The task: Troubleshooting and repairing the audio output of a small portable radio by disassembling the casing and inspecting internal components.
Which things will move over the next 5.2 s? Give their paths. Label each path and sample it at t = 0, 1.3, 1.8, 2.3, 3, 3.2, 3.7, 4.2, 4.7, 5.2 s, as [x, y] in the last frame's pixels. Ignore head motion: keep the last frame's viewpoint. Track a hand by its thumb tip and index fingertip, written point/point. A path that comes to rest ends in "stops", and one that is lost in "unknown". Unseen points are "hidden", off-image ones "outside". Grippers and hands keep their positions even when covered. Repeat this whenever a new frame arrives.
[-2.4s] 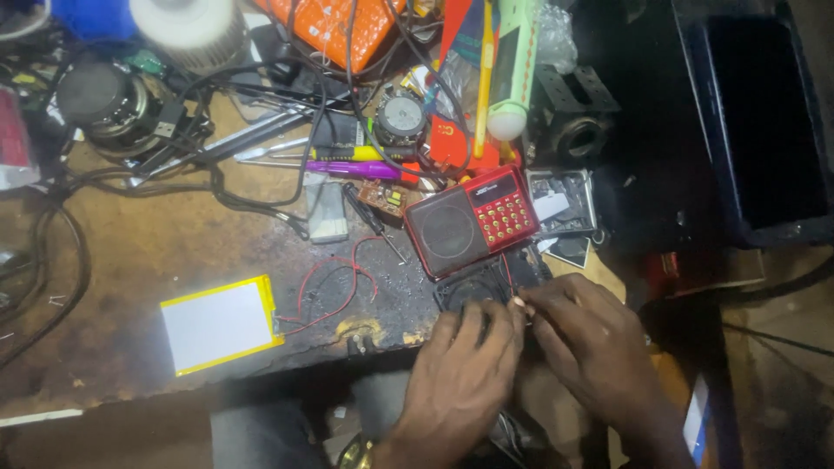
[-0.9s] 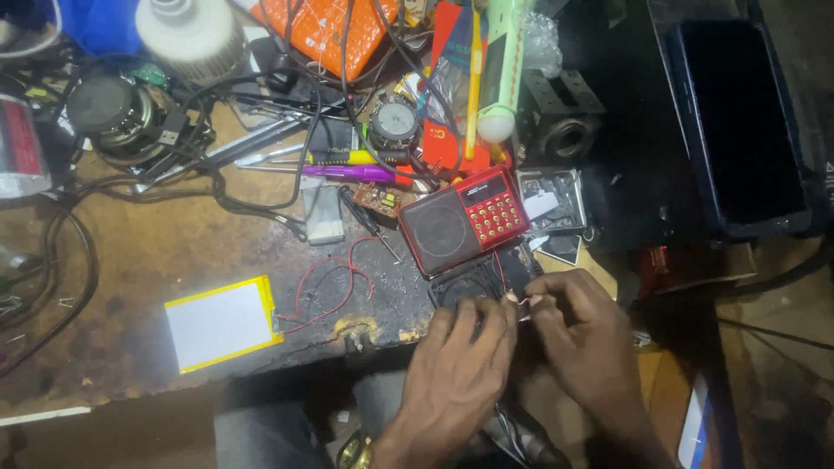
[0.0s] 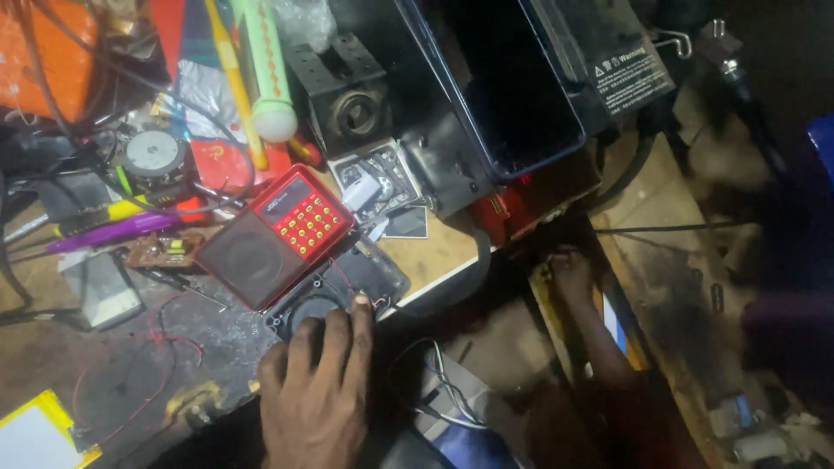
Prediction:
thin red and black wire leads: [382, 302] [380, 289] [374, 301] [362, 303] [354, 301] stops
left hand: [355, 349]/[356, 299] [355, 338]/[356, 285] [350, 359]/[349, 300] [350, 357]/[346, 302] [341, 355]/[339, 306] [336, 355]/[336, 305] stops
right hand: [557, 263]/[555, 258] [559, 253]/[558, 257] [508, 312]/[503, 301] [370, 304]/[367, 293] [355, 302]/[351, 288] stops

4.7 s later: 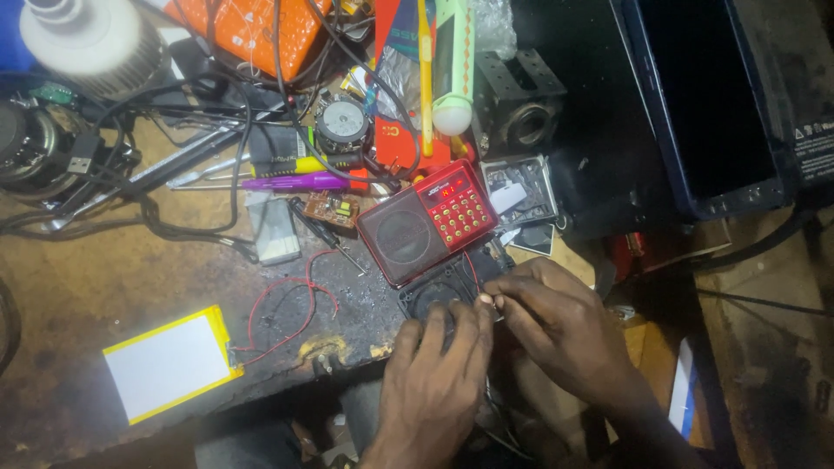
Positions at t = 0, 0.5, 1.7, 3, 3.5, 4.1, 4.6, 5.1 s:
thin red and black wire leads: [495, 301] [495, 302] [494, 301] [497, 300] [500, 303] [498, 319] [497, 325] [501, 316]
left hand: [476, 342]/[480, 298] [475, 342]/[480, 298] [476, 342]/[481, 297] [474, 333]/[475, 293] [463, 326]/[464, 308] [487, 326]/[483, 312] [486, 332]/[483, 335] [493, 324]/[491, 317]
right hand: [498, 302]/[488, 287] [498, 301]/[488, 285] [501, 301]/[489, 285] [514, 304]/[510, 307] [514, 307]/[514, 308] [509, 322]/[515, 325] stops

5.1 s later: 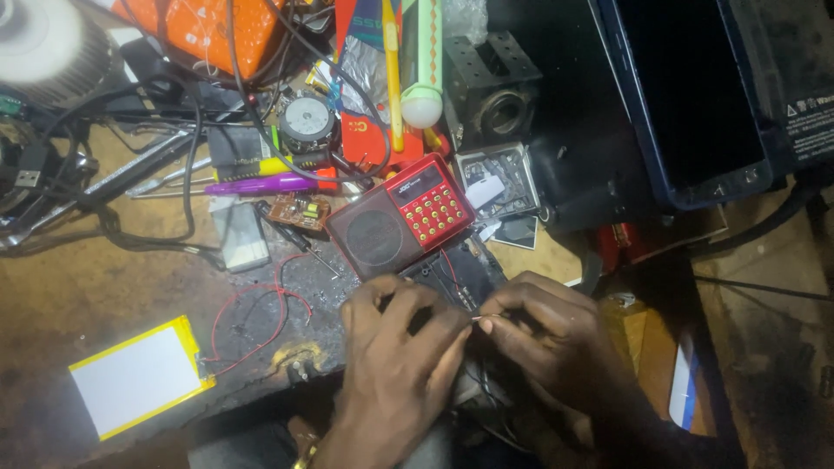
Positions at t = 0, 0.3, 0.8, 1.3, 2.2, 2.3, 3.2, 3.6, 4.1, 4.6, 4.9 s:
black-handled metal tweezers: [305, 246] [305, 246] [305, 246] [305, 246] [305, 246] [301, 245] [268, 228] [252, 248] [367, 341] [420, 347] [428, 342]
thin red and black wire leads: [477, 318] [485, 309] [483, 310] [482, 308] [481, 301] stops
left hand: [466, 328]/[465, 320] [451, 324]/[458, 312] [459, 333]/[451, 306] [458, 336]/[451, 309] [288, 241]/[269, 256] [296, 228]/[271, 236] [283, 237]/[265, 271] [260, 275]/[255, 281] [396, 336]/[373, 324] [456, 340]/[425, 338] [461, 340]/[422, 347]
right hand: [485, 319]/[491, 320] [491, 309]/[496, 305] [495, 308]/[494, 306] [493, 306]/[492, 306] [491, 302]/[490, 301] stops

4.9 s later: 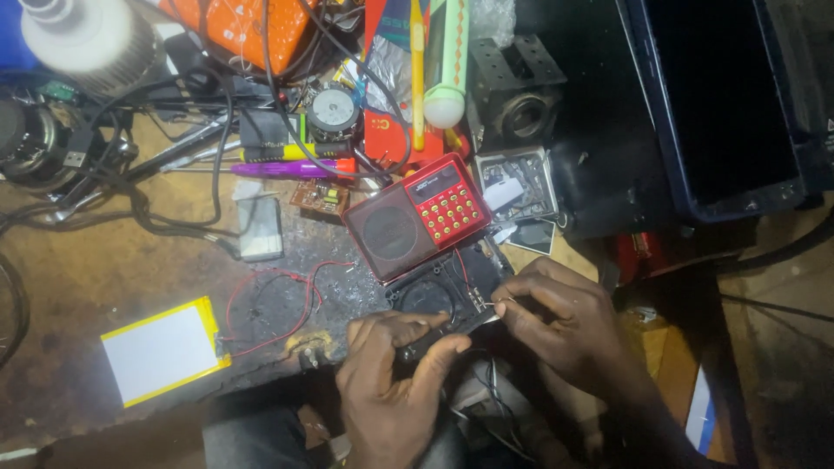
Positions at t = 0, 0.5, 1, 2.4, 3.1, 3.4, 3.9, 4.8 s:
black-handled metal tweezers: [430, 339] [441, 341] [464, 326] stops
left hand: [463, 339]/[424, 343] [470, 342]/[436, 342] [455, 341]/[440, 330] [453, 338]/[445, 326] [453, 338]/[444, 328] [450, 340]/[444, 325] [450, 339]/[443, 331] [450, 332]/[434, 340]

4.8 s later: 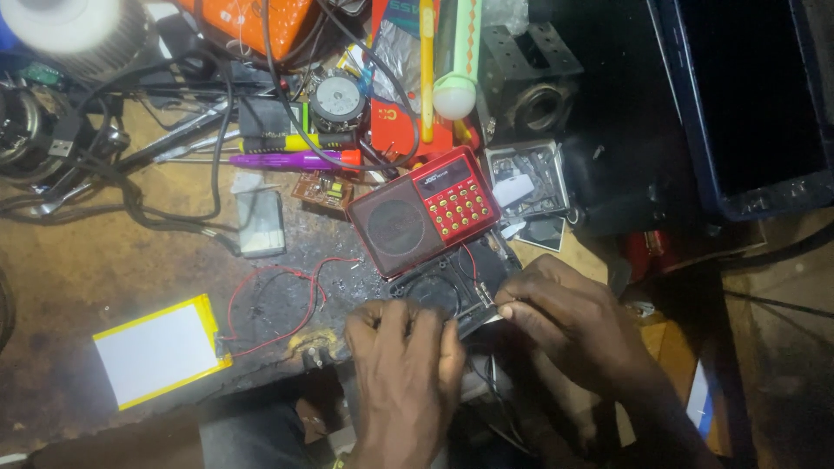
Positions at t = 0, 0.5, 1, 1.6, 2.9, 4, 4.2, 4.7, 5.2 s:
black-handled metal tweezers: [468, 323] [467, 315] [467, 313] [468, 316] [463, 304] [481, 304] stops
left hand: [455, 329]/[439, 338] [456, 327]/[442, 336] [455, 328]/[439, 338] [459, 329]/[441, 336] [438, 343]/[440, 315] [489, 305]/[461, 313] [491, 307]/[458, 308] [484, 307]/[459, 300] [484, 308]/[461, 303]
right hand: [512, 307]/[503, 305] [512, 310]/[501, 308] [511, 306]/[506, 309] [508, 305]/[502, 304] [503, 305]/[500, 307] [502, 306]/[499, 302] [504, 302]/[501, 305] [504, 320]/[508, 302] [498, 319]/[496, 320]

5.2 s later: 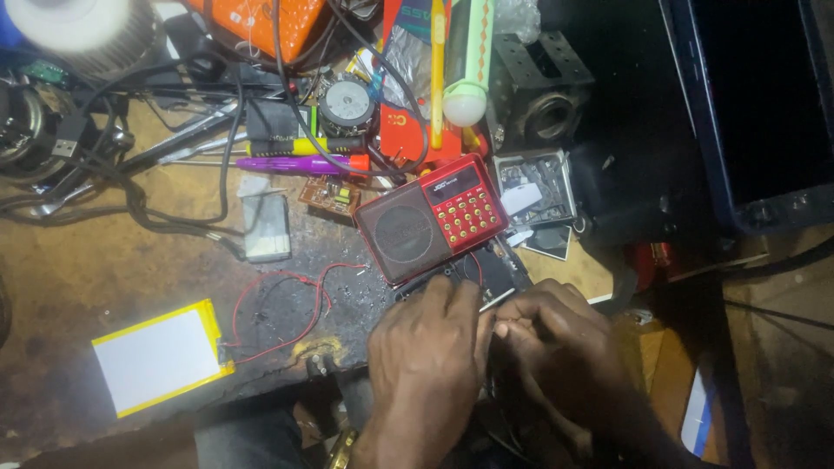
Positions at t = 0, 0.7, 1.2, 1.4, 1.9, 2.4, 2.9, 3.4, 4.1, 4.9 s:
black-handled metal tweezers: [486, 307] [485, 307] [483, 304] [483, 303] [482, 302] [480, 302] [480, 327] [483, 329] [483, 329] hidden
left hand: [495, 313]/[471, 309] [478, 316]/[465, 319] [495, 312]/[468, 302] [494, 312]/[467, 306] [496, 309]/[469, 302] [493, 311]/[465, 302] [461, 345]/[451, 337] [475, 329]/[459, 342] [474, 334]/[460, 345] [458, 347]/[464, 337]
right hand: [508, 325]/[506, 326] [514, 334]/[509, 320] [510, 335]/[517, 342] [509, 335]/[517, 333] [521, 323]/[523, 318] [518, 326]/[522, 322] [510, 324]/[526, 319] [511, 326]/[516, 312] stops

